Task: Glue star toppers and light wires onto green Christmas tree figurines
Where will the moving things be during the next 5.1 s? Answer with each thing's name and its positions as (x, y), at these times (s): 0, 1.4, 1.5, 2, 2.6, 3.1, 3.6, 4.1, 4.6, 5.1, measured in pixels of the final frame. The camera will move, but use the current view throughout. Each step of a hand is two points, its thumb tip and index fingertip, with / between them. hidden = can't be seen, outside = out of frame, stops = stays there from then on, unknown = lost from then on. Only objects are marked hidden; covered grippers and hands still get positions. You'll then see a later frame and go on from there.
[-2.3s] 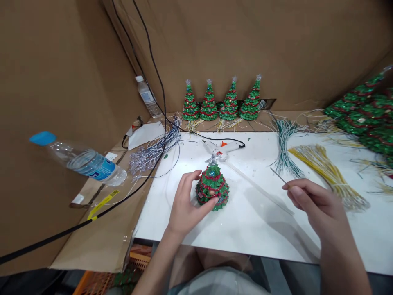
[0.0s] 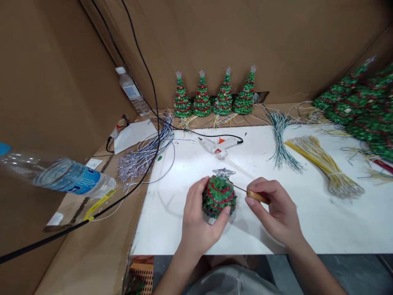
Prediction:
awl with wooden handle: (250, 193) (250, 180) (250, 181) (249, 179) (248, 180) (249, 177) (249, 174) (251, 171) (253, 171) (255, 170)
right hand: (248, 199)/(251, 195) (252, 187)/(247, 182) (251, 187)/(245, 182) (251, 182)/(249, 182) (246, 183)/(245, 188) (249, 178)/(248, 182) (246, 176)/(250, 181) (249, 172)/(254, 180) (253, 170)/(258, 177) (256, 172)/(260, 178)

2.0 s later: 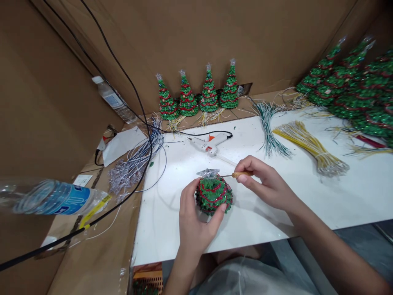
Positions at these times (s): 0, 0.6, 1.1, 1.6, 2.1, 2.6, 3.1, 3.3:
awl with wooden handle: (236, 175) (236, 175) (236, 172) (235, 169) (237, 166) (238, 166) (240, 165) (243, 163)
right hand: (238, 177)/(237, 177) (233, 179)/(234, 183) (235, 174)/(236, 177) (232, 172)/(237, 176) (234, 168)/(241, 174) (237, 165)/(244, 171) (239, 167)/(246, 172) (239, 173)/(244, 164)

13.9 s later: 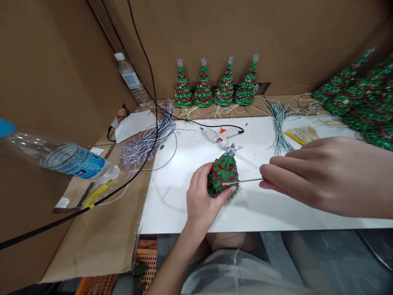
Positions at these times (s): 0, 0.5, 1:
green Christmas tree figurine with star: (223, 174) (211, 157) (205, 153)
awl with wooden handle: (262, 179) (275, 167) (264, 165)
left hand: (232, 187)/(214, 166) (217, 166)/(203, 146) (213, 162)/(197, 142)
right hand: (271, 188)/(279, 185) (281, 170)/(281, 172) (270, 165)/(261, 177)

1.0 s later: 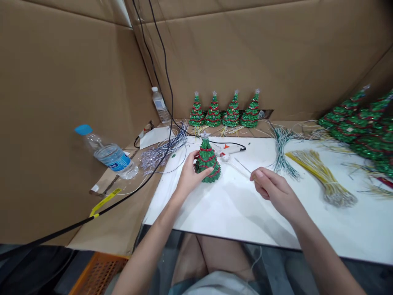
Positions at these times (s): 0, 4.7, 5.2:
awl with wooden handle: (252, 174) (237, 217) (241, 224)
left hand: (213, 169)/(201, 152) (211, 218)/(214, 223) (210, 227)/(212, 229)

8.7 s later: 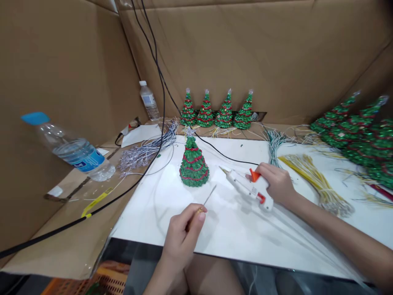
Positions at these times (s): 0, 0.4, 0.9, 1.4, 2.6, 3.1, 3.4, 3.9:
white hot glue gun: (250, 188) (244, 205) (242, 207) (242, 206) stops
left hand: (202, 211)/(206, 216) (200, 215)/(201, 228) stops
right hand: (262, 174)/(254, 175) (260, 190)/(252, 194) (253, 190)/(250, 195) (254, 189)/(250, 195) (257, 188)/(250, 194) (253, 188)/(251, 193) (260, 190)/(251, 193) (261, 191)/(251, 193)

